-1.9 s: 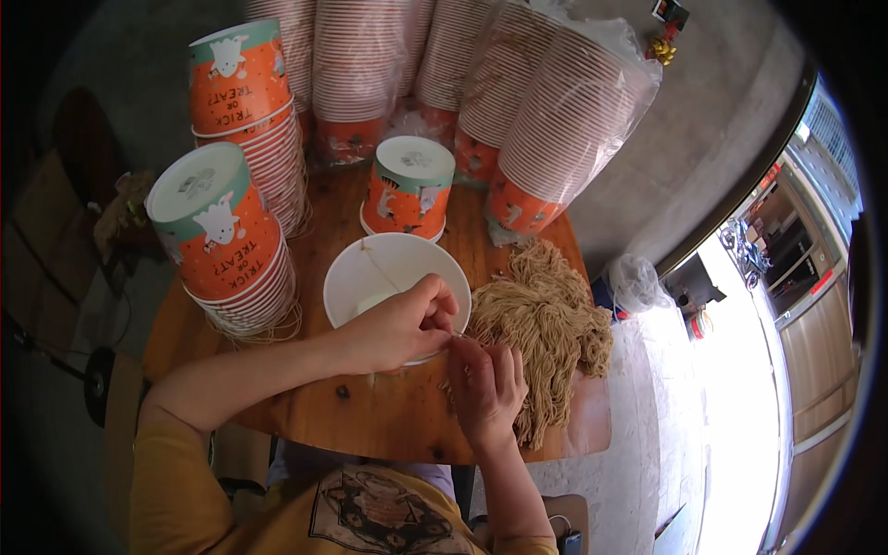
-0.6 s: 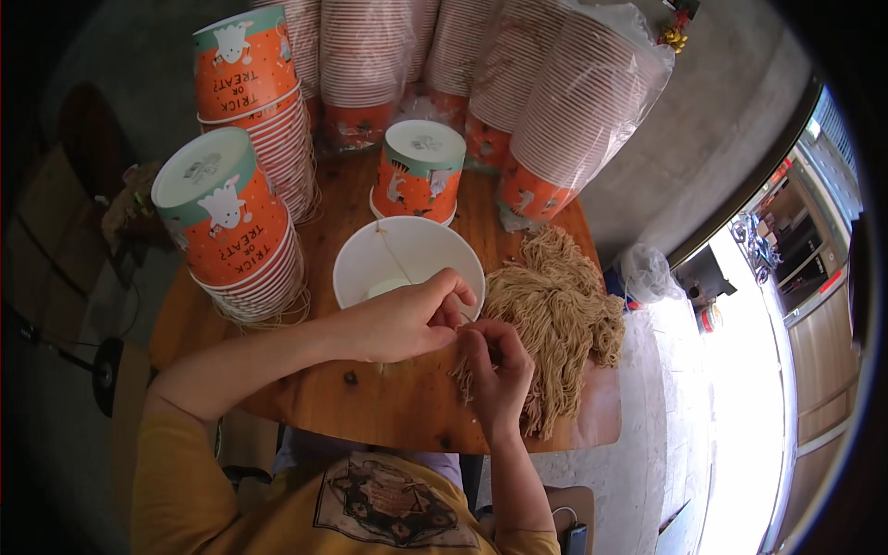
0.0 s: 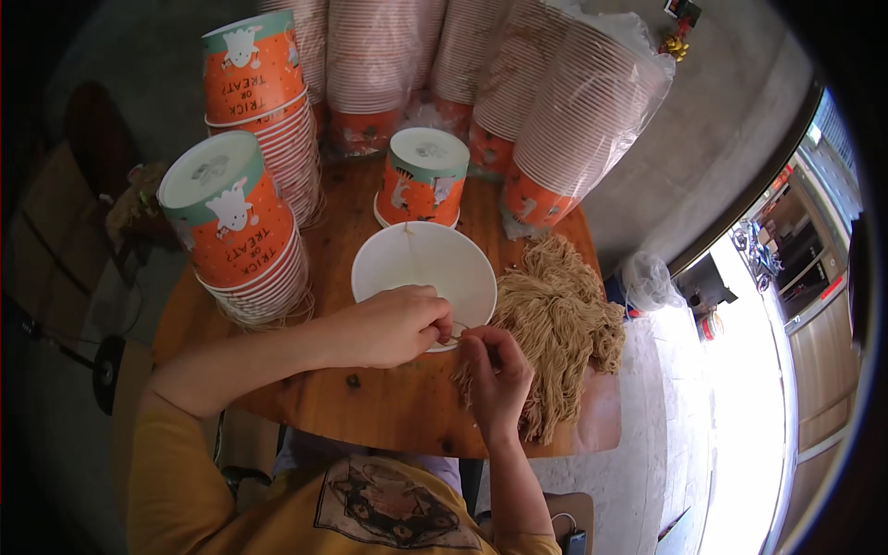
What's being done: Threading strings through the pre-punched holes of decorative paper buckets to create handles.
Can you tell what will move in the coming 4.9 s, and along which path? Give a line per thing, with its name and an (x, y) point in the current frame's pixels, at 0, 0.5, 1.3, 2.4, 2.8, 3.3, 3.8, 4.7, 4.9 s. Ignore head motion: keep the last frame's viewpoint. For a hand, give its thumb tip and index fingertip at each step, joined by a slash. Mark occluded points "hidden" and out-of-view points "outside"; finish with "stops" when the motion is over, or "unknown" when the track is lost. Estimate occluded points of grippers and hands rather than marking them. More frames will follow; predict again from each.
orange Halloween paper bucket: (423, 276) (423, 276) (423, 276) (423, 276) (423, 276) (423, 276) (423, 276) (439, 303) (437, 305)
tan twine string: (455, 329) (431, 281) (463, 315) (471, 311) (449, 291) stops
left hand: (438, 335)/(437, 333) (448, 343)/(441, 338) (441, 335)/(435, 329) (461, 359)/(459, 351) (460, 359)/(461, 350) (460, 367)/(467, 351) (460, 371)/(470, 352) (424, 340)/(424, 332) (430, 334)/(421, 330)
right hand: (472, 339)/(471, 337) (456, 350)/(466, 331) (461, 357)/(474, 351) (481, 361)/(490, 348) (476, 368)/(487, 358) (476, 373)/(486, 363) (484, 363)/(493, 361) (467, 297)/(463, 291) (469, 296)/(467, 291)

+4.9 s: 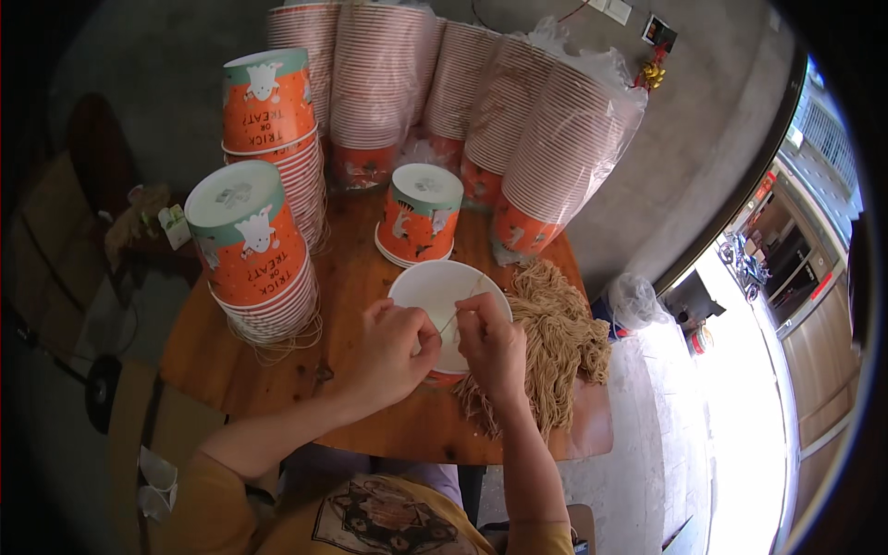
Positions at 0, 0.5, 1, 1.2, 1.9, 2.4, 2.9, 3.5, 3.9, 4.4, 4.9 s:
orange Halloween paper bucket: (447, 315) (437, 318) (438, 318) (402, 323) (243, 211) stops
orange Halloween paper bucket: (419, 214) (419, 214) (419, 214) (419, 214) (419, 214) (411, 215) (426, 196) (459, 210) stops
orange Halloween paper bucket: hidden hidden hidden hidden hidden hidden (391, 226) (413, 167) (428, 170) (448, 151) (409, 181)
orange Halloween paper bucket: hidden hidden hidden hidden hidden hidden (385, 237) (378, 140) (421, 127) (430, 105) (429, 85)
left hand: (435, 348)/(427, 343) (422, 370)/(422, 358) (432, 374)/(431, 366) (408, 367)/(405, 356) (159, 237)/(148, 191) (381, 267)/(386, 262) (383, 235)/(388, 239) (388, 168)/(377, 167) (399, 138)/(402, 125) (431, 130)/(431, 117) (420, 69)/(420, 50)
right hand: (469, 313)/(467, 309) (480, 301)/(481, 298) (487, 315)/(486, 312) (480, 354)/(473, 337) (311, 236)/(306, 253) (440, 212)/(444, 202) (485, 215)/(489, 210) (494, 251)/(489, 246) (460, 259)/(457, 255) (415, 191)/(475, 165) (405, 226)/(434, 206)

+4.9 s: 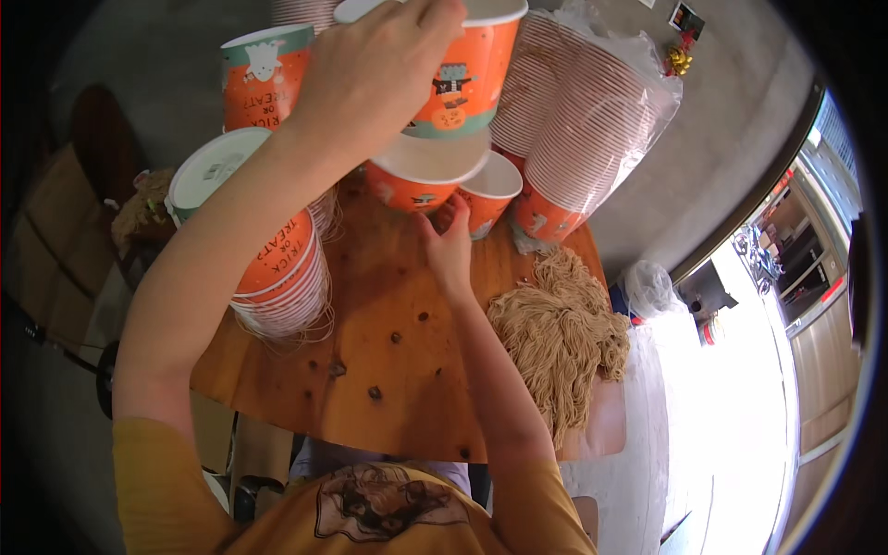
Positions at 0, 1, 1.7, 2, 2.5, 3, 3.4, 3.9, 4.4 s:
orange Halloween paper bucket: (423, 166) (405, 206) stops
orange Halloween paper bucket: (447, 62) (417, 297) (419, 296) (419, 296) (419, 296) (419, 296) (412, 296) (405, 315) (403, 308)
tan twine string: hidden hidden (515, 324) (490, 352) (481, 350) (495, 362) (499, 354) (483, 337) (482, 343)
left hand: (437, 45)/(436, 23) (381, 349)/(389, 334) (437, 387)/(455, 371) (480, 384)/(481, 362) (455, 388)/(455, 379) (481, 351)/(478, 338) (445, 343)/(449, 312) (426, 366)/(461, 334) (427, 366)/(430, 361)
right hand: (419, 212)/(450, 191) (498, 316)/(495, 309) (521, 318)/(520, 318) (506, 358)/(505, 352) (471, 390)/(475, 376) (497, 371)/(499, 373) (493, 367)/(497, 371) (451, 359)/(450, 361) (446, 365)/(447, 364)

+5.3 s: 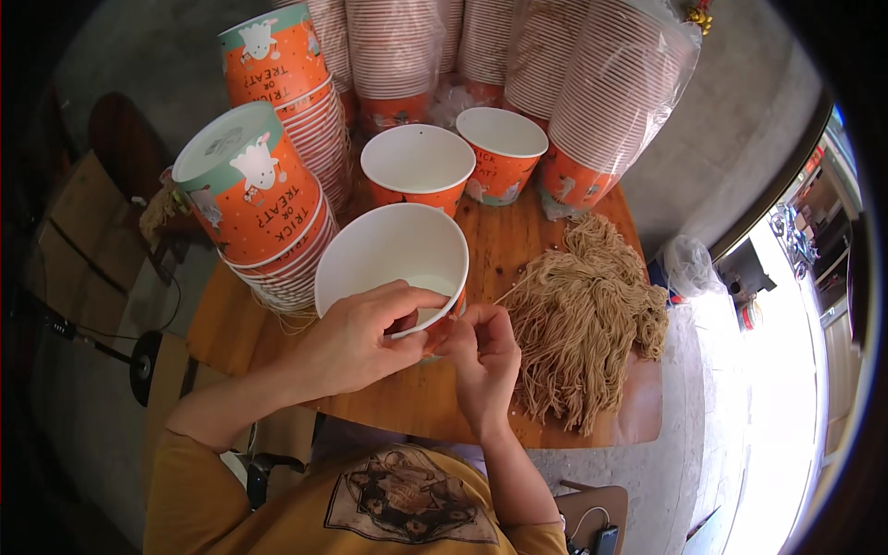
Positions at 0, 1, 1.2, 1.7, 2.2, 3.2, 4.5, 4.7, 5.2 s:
orange Halloween paper bucket: (393, 271) (399, 276) (406, 279) (412, 267) (439, 264) stops
tan twine string: (497, 301) (500, 306) (500, 313) (467, 317) (490, 322) (450, 325) (522, 330) (519, 332) (497, 346)
left hand: (423, 341)/(438, 306) (437, 327)/(446, 319) (456, 324)/(451, 327) (452, 301)/(440, 299) (438, 331)/(443, 321) (447, 332)/(444, 330) (520, 322)/(520, 333) (514, 334)/(515, 338) (516, 326)/(516, 328)
right hand: (453, 324)/(458, 326) (451, 332)/(462, 330) (463, 336)/(469, 334) (497, 319)/(495, 296) (449, 336)/(434, 344) (443, 384)/(443, 378) (523, 339)/(531, 341) (524, 335)/(531, 341) (502, 348)/(510, 349)

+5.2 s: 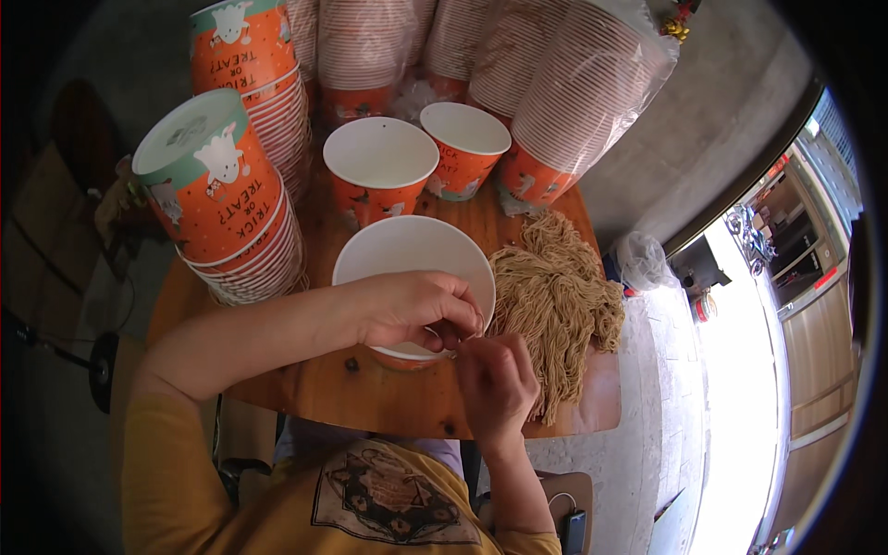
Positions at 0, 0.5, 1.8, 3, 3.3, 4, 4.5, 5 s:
tan twine string: (461, 343) (489, 334) (467, 323) (461, 315) (469, 316) (468, 315) (475, 316) (469, 326)
left hand: (479, 323)/(478, 324) (467, 342)/(469, 328) (459, 330)/(460, 317) (447, 318)/(457, 305) (453, 318)/(454, 313) (460, 315)/(465, 292) (471, 314)/(479, 287) (477, 316)/(472, 289)
right hand: (465, 345)/(473, 345) (525, 333)/(520, 319) (467, 332)/(476, 327) (463, 325)/(476, 323) (467, 325)/(478, 321) (469, 326)/(474, 325) (477, 324)/(478, 321) (491, 329)/(492, 319)

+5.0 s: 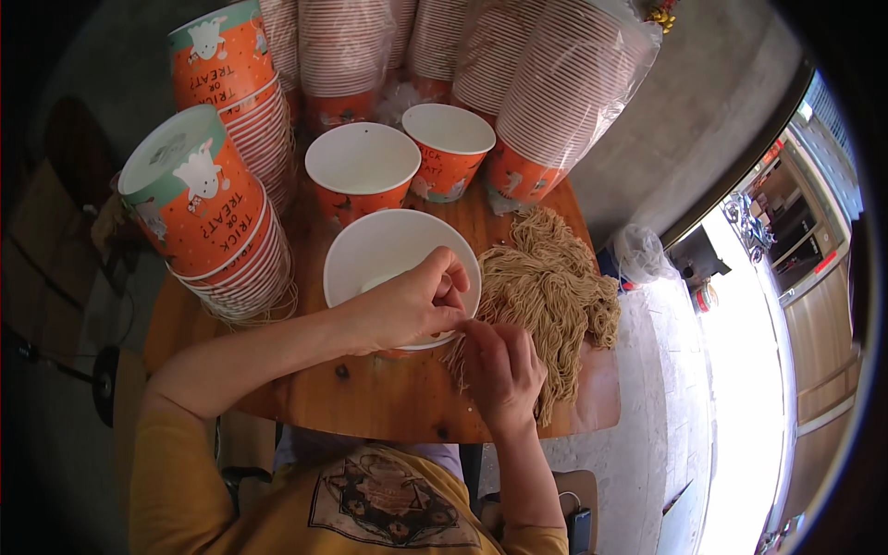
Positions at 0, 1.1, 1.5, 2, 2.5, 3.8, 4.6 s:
tan twine string: (457, 329) (476, 328) (478, 330) (480, 327) (482, 332) (478, 333) (474, 344)
left hand: (464, 319)/(459, 292) (467, 330)/(467, 303) (463, 333)/(463, 305) (466, 330)/(464, 308) (464, 335)/(463, 311) (462, 341)/(465, 318) (462, 345)/(460, 331)
right hand: (479, 332)/(479, 322) (492, 322)/(484, 324) (499, 327)/(494, 331) (482, 331)/(484, 326) (493, 336)/(504, 326) (486, 336)/(486, 334) (482, 349)/(482, 334)

